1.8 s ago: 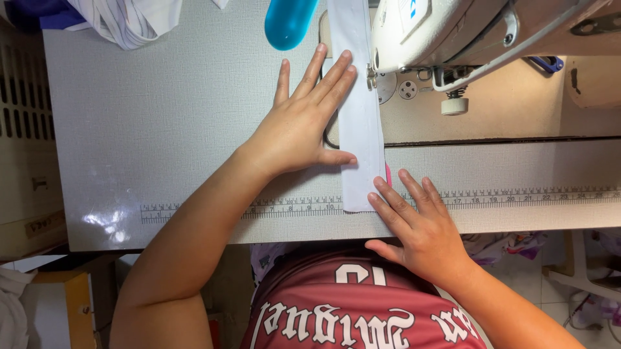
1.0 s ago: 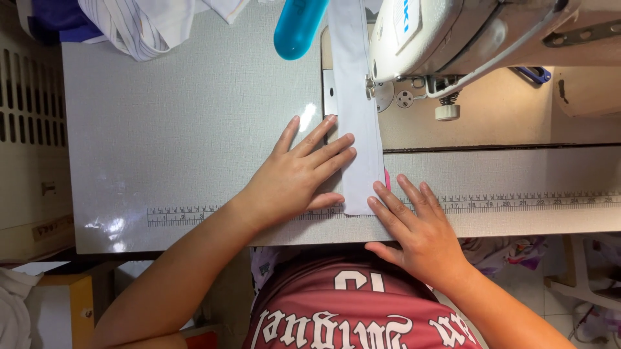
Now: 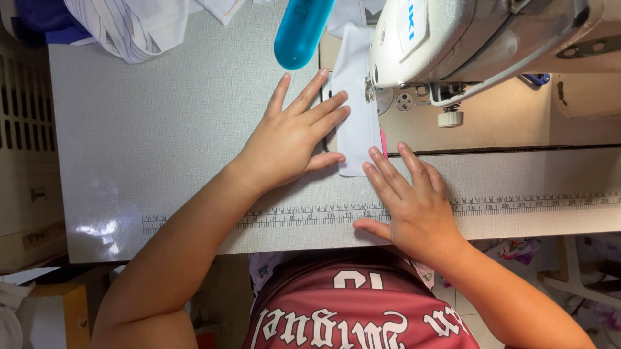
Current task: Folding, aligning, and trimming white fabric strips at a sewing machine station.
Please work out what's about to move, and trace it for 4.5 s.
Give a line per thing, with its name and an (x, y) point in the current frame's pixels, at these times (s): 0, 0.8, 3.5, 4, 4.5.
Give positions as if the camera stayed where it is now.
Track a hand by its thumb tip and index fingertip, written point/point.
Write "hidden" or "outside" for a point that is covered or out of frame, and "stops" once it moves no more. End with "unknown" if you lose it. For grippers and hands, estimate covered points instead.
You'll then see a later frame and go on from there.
white fabric strip with pink edge: (354, 82) (355, 58) (352, 56) (343, 62) (242, 57)
left hand: (345, 158)/(346, 109) (343, 129)/(343, 72) (331, 78)/(362, 57) (314, 80)/(336, 56) (278, 114)/(279, 98)
right hand: (353, 224)/(366, 166) (357, 198)/(369, 138) unknown

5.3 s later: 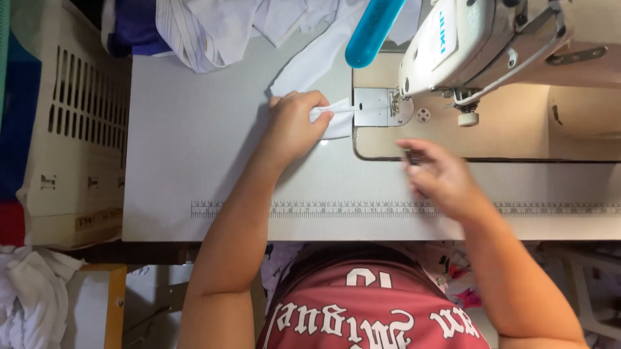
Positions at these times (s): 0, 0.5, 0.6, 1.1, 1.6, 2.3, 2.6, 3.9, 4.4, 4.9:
white fabric strip with pink edge: (298, 74) (298, 85) (297, 88) (299, 88) (296, 88) (297, 86) (305, 78) (308, 113) (341, 163) (354, 169)
blue thread snips: (412, 160) (356, 137) (354, 140) (354, 140) (353, 142) (360, 159) (495, 120) (519, 131) stops
left hand: (332, 118)/(328, 115) (319, 126)/(316, 126) (318, 126)/(316, 127) (319, 126)/(317, 126) (316, 127)/(314, 126) (316, 128)/(313, 127) (318, 140)/(319, 140) (335, 169)/(333, 141) (353, 252)/(362, 243) (381, 235)/(400, 209)
right hand: (416, 167)/(406, 144) (357, 122)/(347, 134) (355, 124)/(347, 137) (355, 124)/(351, 137) (353, 125)/(351, 139) (361, 133)/(351, 160) (491, 130)/(498, 119) (443, 159)/(434, 147) (394, 225)/(376, 206) (398, 230)/(379, 211)

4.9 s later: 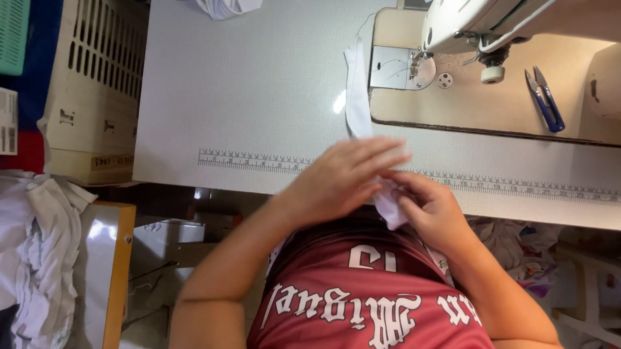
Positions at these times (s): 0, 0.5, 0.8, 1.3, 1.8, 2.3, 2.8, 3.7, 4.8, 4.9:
white fabric strip with pink edge: (361, 128) (426, 191) (429, 149) (433, 151) (462, 161) (462, 161) (461, 161) (458, 160) (465, 159) (465, 159)
blue thread snips: (545, 100) (545, 100) (545, 100) (535, 99) (361, 133) (360, 123) (355, 121) (533, 190) (379, 161) (368, 157)
left hand: (381, 198)/(404, 170) (356, 155)/(349, 160) (340, 120)/(325, 120) (342, 125)/(341, 118) (336, 119)/(335, 120) (337, 111)/(334, 116) (339, 112)/(334, 117) (324, 147)/(332, 139) (332, 157)/(334, 151) (332, 156)/(332, 152)
right hand: (401, 197)/(383, 175) (519, 210)/(507, 190) (533, 134)/(524, 117) (528, 112)/(541, 87) (362, 146)/(361, 126) (365, 136)/(364, 120) (359, 131)/(357, 118) (508, 190)/(522, 172) (374, 171)/(366, 139) (368, 169)/(361, 141)

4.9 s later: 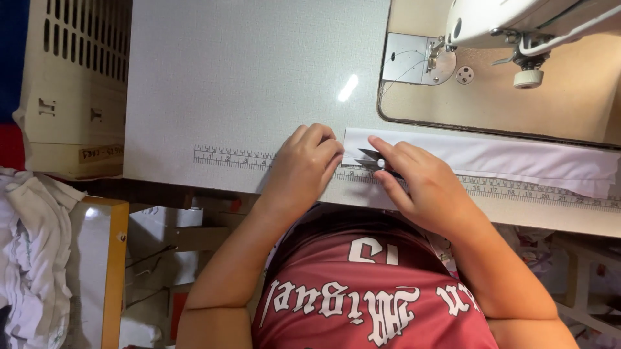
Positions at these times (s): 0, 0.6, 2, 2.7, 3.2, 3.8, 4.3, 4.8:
white fabric strip with pink edge: (479, 156) (480, 159) (476, 158) (437, 151) (436, 149) (434, 145) (413, 212) (430, 171)
blue thread snips: (380, 163) (363, 162) outside (592, 124) (602, 126) stops
left hand: (340, 156)/(339, 152) (342, 154)/(340, 154) (303, 206)/(315, 184) (333, 137)/(336, 123) (377, 201)/(378, 139) (370, 208)/(375, 137) (301, 210)/(318, 203) (342, 173)/(345, 150)
right hand: (379, 173)/(372, 141) (371, 168)/(367, 153) outside (603, 141)/outside (512, 202)/(552, 149) (545, 194)/(594, 152) (567, 238)/(551, 231) (605, 194)/(606, 185)

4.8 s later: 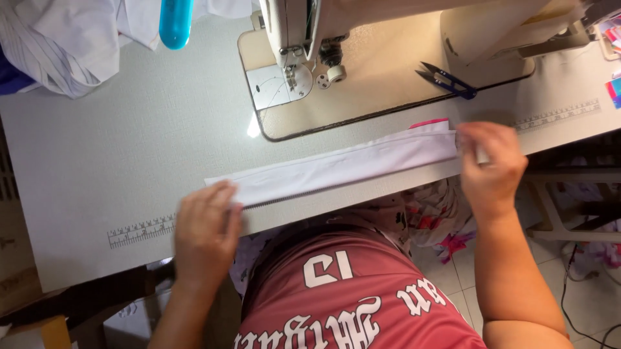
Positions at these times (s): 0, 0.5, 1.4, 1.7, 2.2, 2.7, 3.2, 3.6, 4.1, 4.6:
white fabric strip with pink edge: (340, 169) (328, 163) (325, 164) (330, 171) (330, 172) (329, 215) (355, 183) (351, 186) (315, 186) (319, 176)
left hand: (242, 205)/(233, 185) (276, 231)/(231, 178) (293, 228)/(250, 175) (260, 243)/(227, 197) (250, 241)/(225, 199) (199, 246)/(200, 237) (281, 97)/(284, 79) (298, 137)/(293, 119) (303, 144)/(305, 122) (279, 112)/(270, 93)
right hand: (462, 136)/(457, 129) (402, 186)/(420, 131) (358, 203)/(364, 146) (396, 206)/(403, 144) (386, 207)/(392, 149) (437, 190)/(420, 195) (416, 262)/(409, 252) (396, 276)/(381, 268) (312, 136)/(307, 123) (310, 122)/(307, 101)

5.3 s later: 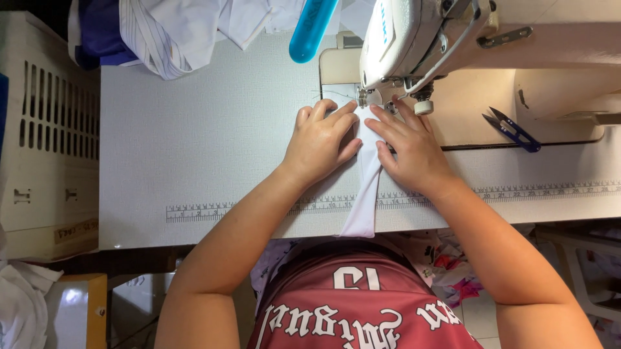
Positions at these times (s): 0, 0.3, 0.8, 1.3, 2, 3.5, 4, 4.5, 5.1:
white fabric strip with pink edge: (365, 194) (366, 191) (366, 191) (365, 191) (376, 178) (382, 193) (380, 189) (383, 192) (379, 190)
left hand: (359, 138)/(357, 121) (358, 137)/(354, 113) (357, 136)/(352, 108) (358, 136)/(353, 108) (351, 236)/(356, 216) (393, 276)/(404, 265) (393, 294)/(406, 284) (390, 301)/(406, 295) (359, 289)/(404, 297)
right hand: (379, 143)/(366, 124) (378, 137)/(366, 116) (379, 134)/(366, 112) (379, 132)/(366, 112) (381, 196)/(378, 197) (400, 228)/(400, 200) (386, 237)/(381, 221) (413, 238)/(406, 218) (385, 236)/(366, 226)

